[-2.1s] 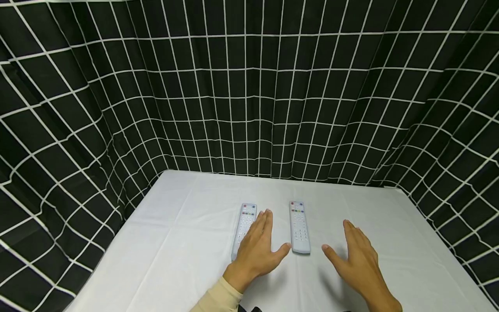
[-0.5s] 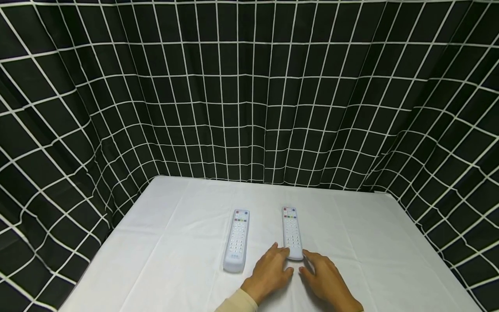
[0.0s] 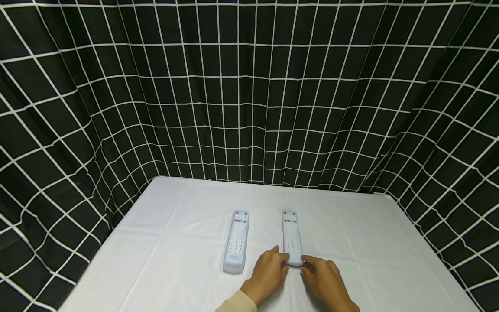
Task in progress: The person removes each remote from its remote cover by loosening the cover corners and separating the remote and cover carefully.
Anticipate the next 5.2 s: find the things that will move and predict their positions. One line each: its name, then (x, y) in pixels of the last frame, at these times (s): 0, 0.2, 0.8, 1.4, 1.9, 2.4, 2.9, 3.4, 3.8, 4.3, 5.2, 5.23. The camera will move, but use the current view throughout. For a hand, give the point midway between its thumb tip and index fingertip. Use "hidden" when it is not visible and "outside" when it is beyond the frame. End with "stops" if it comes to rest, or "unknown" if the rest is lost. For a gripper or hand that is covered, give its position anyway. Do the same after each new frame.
white remote control: (292, 237) (292, 240) (294, 239) (292, 248) (293, 248) (295, 244) (298, 244) (301, 246) (302, 248) (301, 255) stops
translucent silicone remote cover: (292, 237) (292, 240) (294, 239) (292, 248) (293, 248) (295, 244) (298, 244) (301, 246) (302, 248) (301, 255) stops
left hand: (295, 262) (294, 264) (297, 256) (299, 265) (296, 273) (298, 263) (302, 252) (302, 241) (302, 237) (302, 235) (301, 244) (301, 244)
right hand: (307, 265) (306, 266) (310, 259) (307, 264) (306, 277) (308, 267) (312, 256) (315, 245) (317, 241) (318, 239) (317, 245) (317, 245)

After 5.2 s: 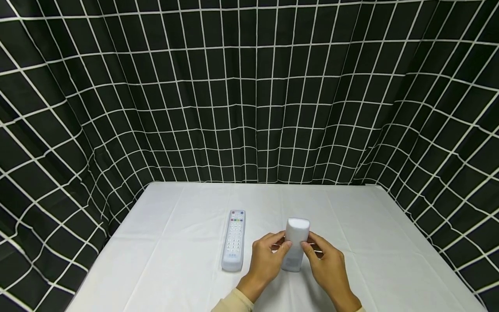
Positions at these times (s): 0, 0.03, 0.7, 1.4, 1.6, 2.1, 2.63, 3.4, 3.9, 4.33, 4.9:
white remote control: (295, 246) (295, 246) (295, 257) (294, 263) (293, 267) (292, 274) (292, 276) (293, 265) (293, 263) (294, 257) (294, 254)
translucent silicone remote cover: (295, 246) (295, 246) (295, 257) (294, 263) (293, 267) (292, 274) (292, 276) (293, 265) (293, 263) (294, 257) (294, 254)
left hand: (294, 237) (294, 237) (294, 242) (292, 246) (291, 250) (291, 264) (290, 262) (290, 239) (292, 232) (293, 224) (296, 225)
right hand: (310, 237) (310, 238) (308, 241) (307, 247) (306, 249) (304, 257) (302, 259) (305, 242) (306, 233) (308, 225) (309, 224)

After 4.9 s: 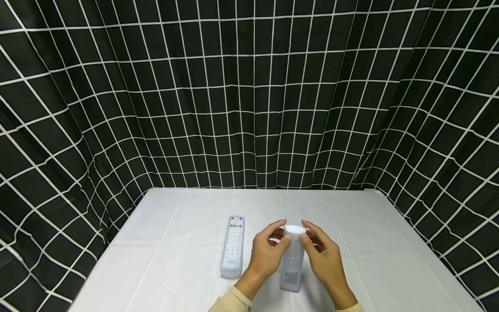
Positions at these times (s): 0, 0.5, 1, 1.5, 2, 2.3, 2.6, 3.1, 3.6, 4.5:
left hand: (294, 230) (298, 232) (298, 233) (299, 233) (300, 234) (300, 237) (300, 238) (301, 241) (298, 237) (290, 230)
right hand: (307, 228) (310, 236) (310, 234) (308, 242) (314, 235) (314, 231) (310, 228) (308, 237) stops

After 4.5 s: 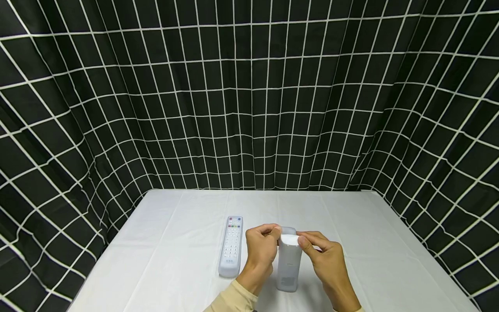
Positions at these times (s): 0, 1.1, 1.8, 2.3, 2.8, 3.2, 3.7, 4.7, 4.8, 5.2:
white remote control: (289, 263) (288, 263) (289, 262) (289, 263) (290, 264) (290, 264) (293, 260) (300, 274) stops
translucent silicone remote cover: (288, 263) (285, 264) (286, 272) (287, 276) (288, 277) (285, 274) (282, 254) (287, 245) stops
left hand: (287, 228) (281, 244) (281, 262) (279, 270) (281, 272) (285, 274) (282, 261) (283, 245) stops
right hand: (302, 235) (300, 239) (299, 242) (300, 244) (301, 244) (303, 242) (311, 245) (306, 261) stops

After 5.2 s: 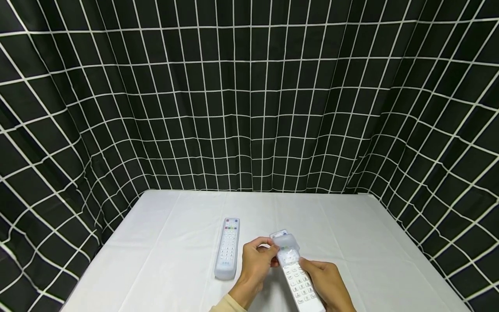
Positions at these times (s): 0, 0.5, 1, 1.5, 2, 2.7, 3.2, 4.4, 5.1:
white remote control: (298, 280) (296, 281) (294, 280) (295, 279) (297, 279) (299, 278) (302, 280) (307, 282) (327, 273)
translucent silicone remote cover: (286, 247) (286, 246) (285, 246) (284, 246) (284, 243) (286, 237) (288, 236) (281, 230) (283, 241)
left hand: (283, 247) (282, 245) (278, 239) (276, 237) (276, 234) (279, 228) (281, 227) (277, 221) (279, 231)
right hand: (304, 263) (303, 266) (302, 269) (306, 273) (309, 276) (312, 278) (315, 281) (322, 286) (337, 267)

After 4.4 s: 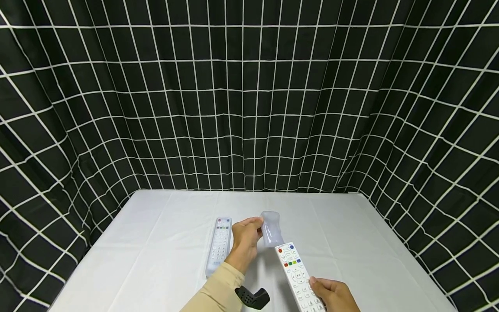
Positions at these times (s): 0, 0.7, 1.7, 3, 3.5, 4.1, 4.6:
white remote control: (298, 280) (317, 270) (319, 271) stops
translucent silicone remote cover: (272, 229) (275, 240) (279, 252) (283, 269) stops
left hand: (268, 220) (271, 230) (276, 240) (281, 257) (274, 259) (265, 257) (235, 247)
right hand: (312, 283) (327, 265) (332, 266) (338, 269) (340, 269) (338, 262) (319, 246)

